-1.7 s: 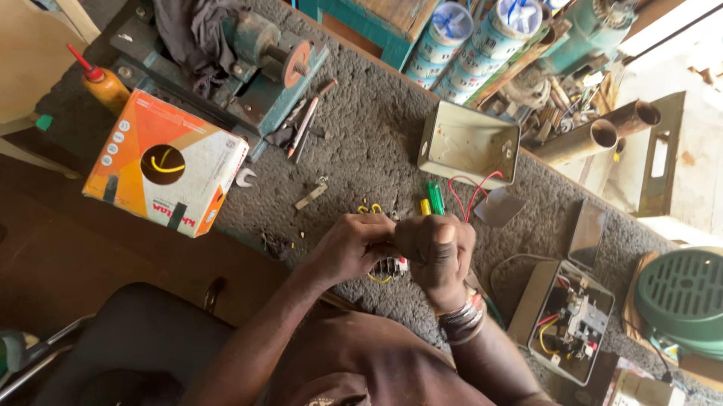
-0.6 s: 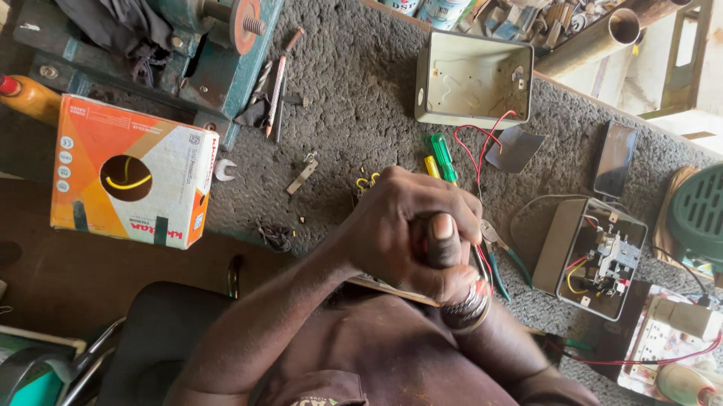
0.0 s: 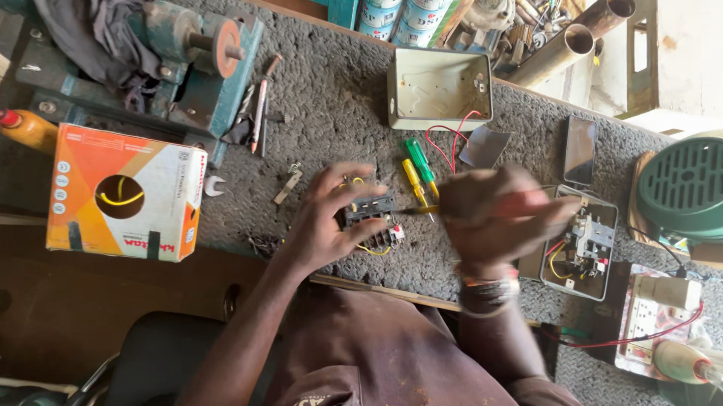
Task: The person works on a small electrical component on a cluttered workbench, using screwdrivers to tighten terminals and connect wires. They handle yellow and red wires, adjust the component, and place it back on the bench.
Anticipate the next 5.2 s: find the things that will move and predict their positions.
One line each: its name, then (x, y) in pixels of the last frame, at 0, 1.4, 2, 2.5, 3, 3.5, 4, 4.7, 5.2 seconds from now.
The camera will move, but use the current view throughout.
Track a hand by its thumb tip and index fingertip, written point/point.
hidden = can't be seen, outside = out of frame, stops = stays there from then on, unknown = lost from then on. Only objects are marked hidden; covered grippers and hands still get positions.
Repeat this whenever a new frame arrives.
black contactor with yellow wires: (372, 219) (364, 210) (365, 219) (366, 219) (367, 218) (366, 218) (364, 217) (357, 219) (353, 220)
red-handled screwdriver: (497, 206) (446, 191) stops
small yellow screwdriver: (416, 184) (416, 184) (416, 184) (416, 184) (416, 184) (416, 184) (399, 175) (357, 178) (348, 181)
left hand: (385, 227)/(381, 188) (351, 226)/(333, 161) (350, 231)/(334, 182) (351, 230)/(337, 185) (354, 230)/(338, 184) (339, 206)/(337, 183) (335, 186)/(337, 186) (338, 191)/(342, 193) (340, 190)/(343, 192)
right hand: (565, 205)/(484, 220) (382, 207)/(380, 181) (381, 208)/(380, 189) (382, 207)/(380, 188) (383, 206)/(382, 187) (400, 187)/(398, 178) (392, 177)/(399, 149) (360, 172)/(355, 149) (351, 179)/(341, 155)

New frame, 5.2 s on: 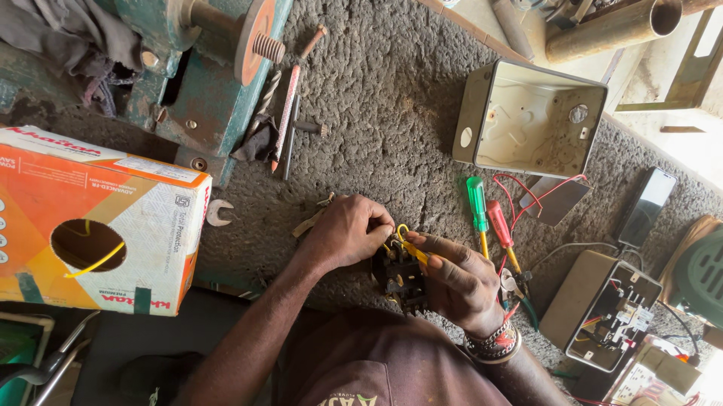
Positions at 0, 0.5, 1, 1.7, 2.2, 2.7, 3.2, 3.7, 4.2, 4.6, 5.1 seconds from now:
small yellow screwdriver: (417, 253) (419, 260) (428, 262) (428, 265) (406, 259) (415, 251) (429, 265) (495, 242) (475, 237) (451, 219) hidden
right hand: (424, 258)/(433, 255) (406, 264)/(427, 266) (416, 257)/(450, 267) (412, 257)/(424, 258) (435, 274)/(419, 266) (441, 280)/(421, 265) (430, 258)/(424, 260) (494, 249)/(503, 228) (481, 237)/(489, 213) (453, 221)/(470, 192) (399, 232)/(395, 218)

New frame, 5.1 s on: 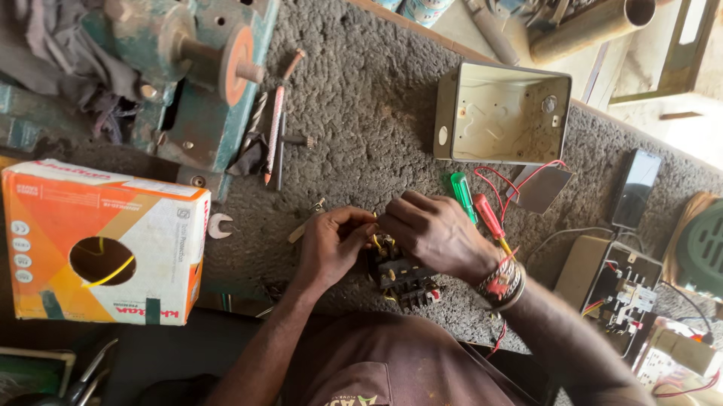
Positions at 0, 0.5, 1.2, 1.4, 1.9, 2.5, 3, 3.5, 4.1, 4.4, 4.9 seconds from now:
red-handled screwdriver: (495, 229) (495, 229) (494, 227) (494, 226) (493, 225) (475, 307) (420, 247) (417, 248) (397, 242) (388, 240) (364, 223)
right hand: (387, 231)/(381, 218) (389, 235)/(390, 217) (412, 203)/(424, 214) (457, 218)/(461, 212) (489, 243)/(495, 207) (468, 288)/(534, 325) (412, 255)/(468, 269) (411, 254)/(463, 263) (415, 256)/(449, 245) (428, 279)/(438, 252) (442, 287)/(428, 265)

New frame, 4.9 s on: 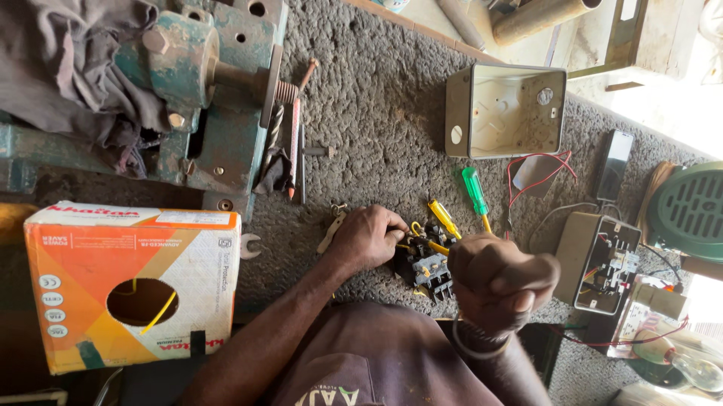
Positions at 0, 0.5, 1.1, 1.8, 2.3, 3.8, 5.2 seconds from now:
red-handled screwdriver: (443, 250) (468, 266) (471, 256) (479, 253) (486, 258) (490, 257) (495, 271)
left hand: (400, 236)/(404, 231) (401, 237)/(404, 233) (402, 238)/(405, 232) (404, 234)/(404, 217) (399, 233)/(388, 208) (404, 228)/(403, 224) (402, 230)/(401, 231)
right hand: (529, 305)/(502, 282) (488, 295)/(498, 276) (463, 295)/(494, 258) (492, 268)/(505, 253) (512, 273)/(518, 240) (510, 284)/(531, 261) (559, 292)/(497, 253)

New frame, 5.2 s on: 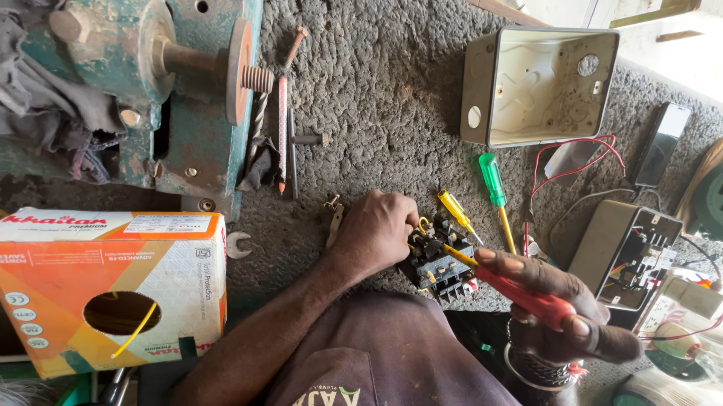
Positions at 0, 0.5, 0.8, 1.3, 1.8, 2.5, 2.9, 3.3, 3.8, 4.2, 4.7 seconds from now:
black contactor with yellow wires: (441, 263) (437, 266) (439, 267) (439, 269) (432, 265) (446, 273) (443, 271) (441, 265) (423, 269) (435, 296) (487, 352)
red-handled screwdriver: (508, 289) (505, 313) (500, 308) (492, 312) (453, 294) (451, 303) (433, 298) (454, 283) (520, 315) (508, 270) (491, 252)
short yellow jumper wire: hidden hidden (410, 247) (411, 250) (414, 252) hidden hidden hidden (400, 254) (422, 276) (422, 276)
left hand: (407, 229)/(405, 231) (404, 231)/(406, 230) (404, 231)/(408, 231) (406, 233)/(410, 231) (408, 231)/(417, 228) (413, 232)/(423, 230) (411, 234)/(421, 231) (408, 227)/(419, 227) (403, 229)/(408, 222) (405, 238)/(405, 225) (429, 317)/(412, 279)
right hand: (583, 323)/(513, 268) (486, 306)/(576, 354) (488, 288)/(535, 293) (494, 303)/(514, 292) (492, 333)/(481, 304) (478, 321)/(490, 301) (477, 308)/(453, 288) (476, 274)/(462, 265) (554, 335)/(523, 308) (497, 297)/(501, 275) (494, 312)/(511, 280)

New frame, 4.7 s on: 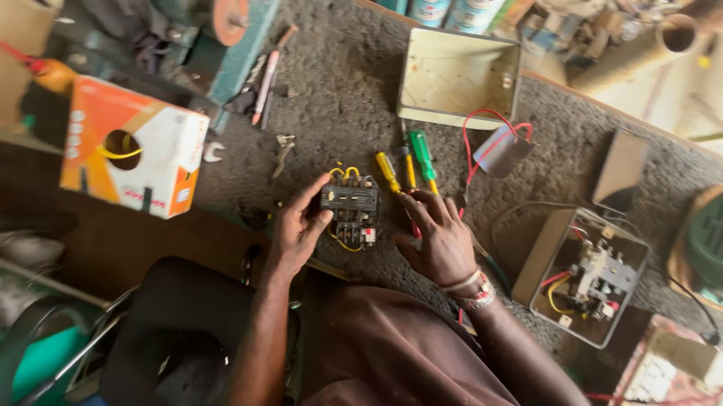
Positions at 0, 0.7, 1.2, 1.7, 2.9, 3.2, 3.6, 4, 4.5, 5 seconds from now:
black contactor with yellow wires: (350, 211) (296, 210) (191, 200) stops
small flat metal strip: (281, 158) (281, 158) (281, 158) (280, 133) (317, 186) (311, 206) (315, 195) (317, 202) (327, 198) (332, 187)
left hand: (333, 207)/(328, 175) (324, 203)/(324, 169) (299, 170)/(297, 155) (287, 145)/(276, 117) (321, 198)/(314, 170) (323, 197)/(321, 181) (313, 208)/(318, 183) (311, 193)/(317, 181) (328, 174)/(340, 168) (326, 196)/(334, 183)
right hand: (399, 240)/(404, 195) (360, 249)/(383, 187) (364, 247)/(375, 176) (384, 246)/(401, 192) (326, 186)/(325, 176) (329, 201)/(325, 180) (330, 199)/(331, 183) (331, 221)/(332, 203) (333, 237)/(332, 214) (327, 210)/(330, 191)

